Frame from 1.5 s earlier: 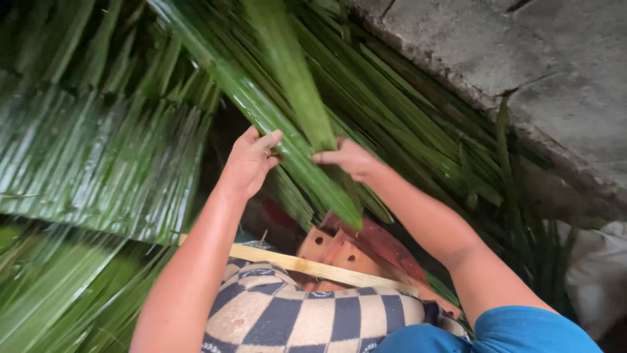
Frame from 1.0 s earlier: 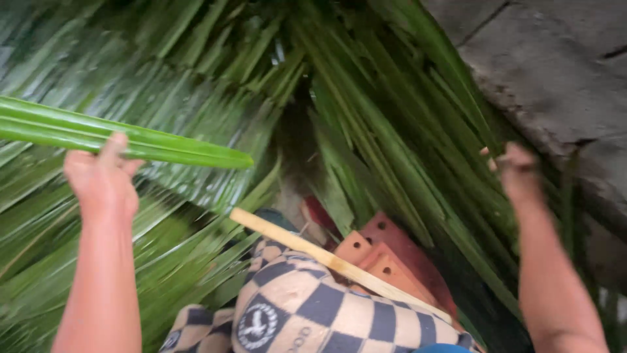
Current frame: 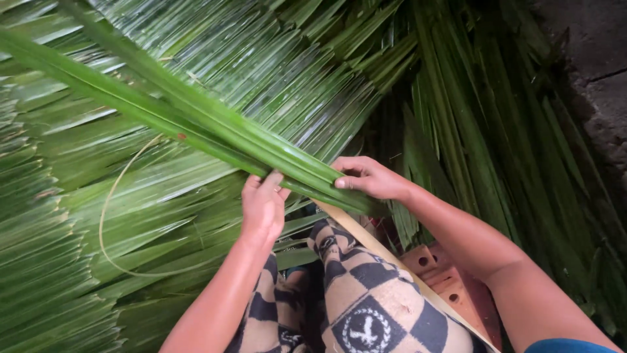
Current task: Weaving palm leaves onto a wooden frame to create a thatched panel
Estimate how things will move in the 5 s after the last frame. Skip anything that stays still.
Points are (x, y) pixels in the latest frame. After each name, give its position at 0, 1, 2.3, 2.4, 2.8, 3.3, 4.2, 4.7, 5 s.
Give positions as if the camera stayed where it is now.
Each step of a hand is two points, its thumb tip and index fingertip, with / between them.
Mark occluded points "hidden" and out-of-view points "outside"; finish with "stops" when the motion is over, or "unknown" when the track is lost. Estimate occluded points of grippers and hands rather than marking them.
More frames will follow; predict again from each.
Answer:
long green palm leaf: (186, 132) (331, 194) (345, 173) (344, 175) (347, 172) (353, 174) (344, 167) stops
long green palm leaf: (211, 110) (340, 183) (354, 167) (353, 169) (356, 170) (361, 168) (351, 165) stops
left hand: (277, 179)/(273, 171) (324, 217)/(306, 204) (322, 193)/(318, 190) (320, 196)/(314, 191) (320, 194)/(319, 188) (322, 193)/(321, 186) (317, 197)/(302, 194) (319, 197)/(306, 195) (311, 203)/(300, 200)
right hand: (331, 185)/(330, 182) (416, 160)/(418, 161) (361, 170)/(358, 173) (360, 172)/(358, 175) (362, 171)/(356, 172) (356, 167)/(358, 170) (360, 145)/(362, 152) (329, 167)/(335, 162) (321, 185)/(331, 171)

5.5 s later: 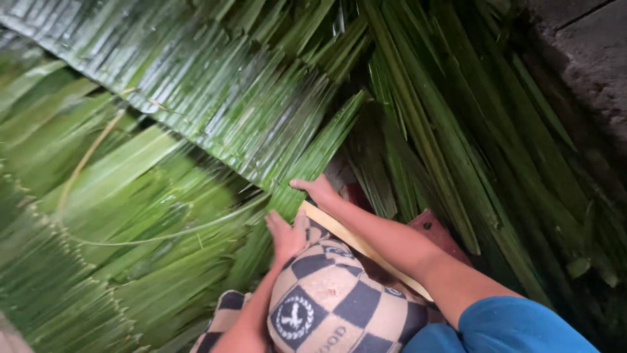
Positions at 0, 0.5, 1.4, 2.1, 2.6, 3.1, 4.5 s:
long green palm leaf: (312, 162) (320, 143) (329, 159) (331, 175) (331, 152) (317, 145) (324, 158)
long green palm leaf: (318, 160) (327, 143) (340, 162) (339, 176) (339, 150) (326, 144) (332, 157)
left hand: (302, 208)/(272, 211) (291, 193)/(290, 192) (287, 203)/(285, 197) (276, 203)/(282, 201) (279, 199)/(284, 197) (279, 197)/(277, 183) (271, 194)/(278, 190)
right hand: (289, 182)/(297, 170) (288, 186)/(293, 178) (377, 198)/(379, 200) (306, 187)/(314, 185) (298, 178)/(308, 171) (286, 169)/(300, 160) (298, 177)/(307, 173)

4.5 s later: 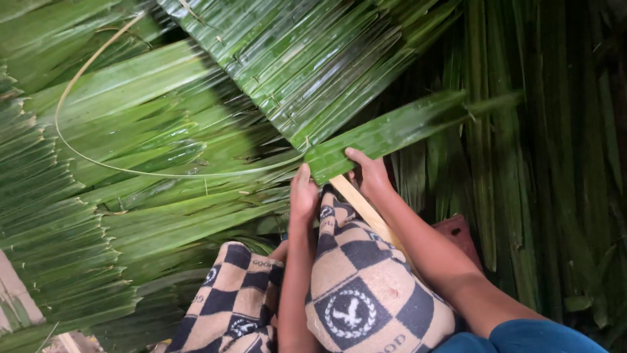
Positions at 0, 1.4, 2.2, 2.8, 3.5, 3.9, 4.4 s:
long green palm leaf: (382, 135) (374, 129) (376, 118) (366, 108) (363, 108) (366, 99) (367, 102)
long green palm leaf: (392, 137) (384, 130) (386, 119) (378, 110) (374, 110) (378, 101) (378, 103)
left hand: (310, 162)/(316, 158) (302, 164)/(307, 153) (301, 162)/(303, 153) (305, 160)/(311, 161) (303, 166)/(316, 174) (306, 143)/(297, 148) (303, 143)/(299, 141)
right hand: (346, 150)/(355, 148) (333, 151)/(345, 143) (334, 140)/(349, 134) (328, 132)/(341, 123) (324, 133)/(337, 127) (324, 136)/(338, 127) (322, 132)/(331, 126)

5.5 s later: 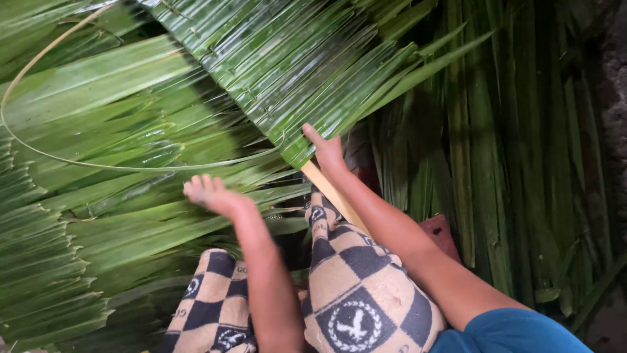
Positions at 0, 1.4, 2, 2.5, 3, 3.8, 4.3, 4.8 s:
long green palm leaf: (348, 103) (361, 95) (360, 98) (354, 95) (347, 101) (347, 107) (362, 109) (358, 114)
long green palm leaf: (362, 105) (373, 96) (371, 98) (366, 96) (358, 101) (361, 107) (377, 111) (371, 116)
thin flexible stitching strip: (15, 137) (15, 137) (15, 137) (15, 137) (15, 137) outside (21, 131) (62, 147)
left hand: (198, 181)/(201, 173) (295, 142)/(292, 138) (296, 139)/(293, 133) (294, 135)/(279, 144) (242, 155)/(228, 153) (115, 182)/(69, 150) unknown
right hand: (300, 123)/(316, 116) (328, 131)/(335, 141) (309, 127)/(320, 122) (308, 135)/(315, 127) (295, 136)/(307, 126) (296, 147)/(306, 134) (305, 150)/(315, 139) (304, 145)/(314, 137)

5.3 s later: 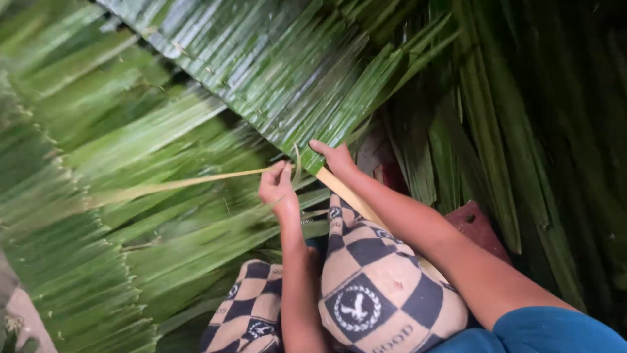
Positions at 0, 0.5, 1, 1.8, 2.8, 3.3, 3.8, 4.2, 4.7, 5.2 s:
long green palm leaf: (353, 106) (352, 109) (359, 107) (349, 104) (346, 110) (346, 108) (346, 104) (346, 103) (353, 102) (375, 101)
long green palm leaf: (363, 106) (362, 110) (369, 107) (359, 104) (356, 111) (356, 109) (355, 106) (355, 104) (363, 103) (385, 101)
thin flexible stitching strip: (147, 188) (197, 141) (404, 59) (462, 91) (444, 156) (489, 164) (503, 206) (509, 220) (324, 154) (316, 216)
left hand: (288, 165)/(283, 166) (298, 146)/(296, 143) (303, 139)/(305, 140) (303, 161)/(301, 149) (303, 160)/(299, 151) (308, 161)/(304, 151) (315, 162)/(311, 152) (315, 165)/(312, 154) (308, 161)/(297, 158) (333, 242)/(333, 228)
right hand: (311, 145)/(324, 135) (322, 149)/(332, 140) (322, 144)/(328, 136) (314, 141)/(324, 136) (310, 140)/(321, 135) (311, 140)/(323, 133) (310, 137)/(320, 127) (309, 137)/(324, 129) (308, 137)/(321, 143) (325, 137)/(337, 138)

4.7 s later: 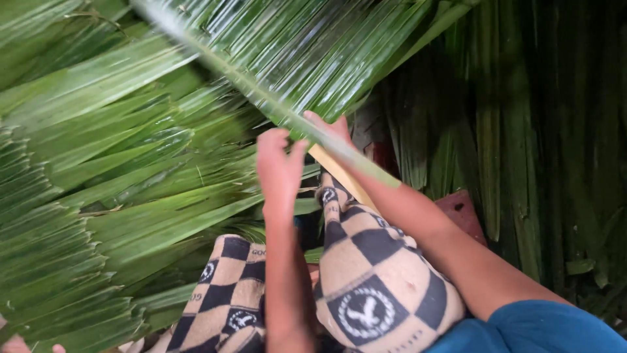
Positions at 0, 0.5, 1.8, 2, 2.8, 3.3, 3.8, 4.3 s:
long green palm leaf: (353, 76) (378, 78) (372, 79) (375, 86) (353, 87) (350, 77) (352, 82) (347, 89)
long green palm leaf: (364, 78) (389, 79) (384, 81) (389, 87) (366, 87) (365, 76) (368, 81) (361, 88)
thin flexible stitching strip: (313, 132) (330, 222) (143, 39) (103, 1) (122, 17) outside (66, 46) (65, 28)
left hand: (297, 143)/(285, 138) (325, 251)/(327, 235) (324, 257)/(308, 223) (322, 181)/(298, 158) (306, 163)/(317, 168) (282, 150)/(303, 163) (296, 160)/(306, 162) (287, 154)/(305, 169)
right hand: (298, 113)/(311, 120) (318, 114)/(331, 117) (318, 119)/(325, 113) (305, 128)/(308, 146) (301, 128)/(309, 143) (294, 123)/(290, 134) (292, 129)/(290, 138) (300, 136)/(299, 152)

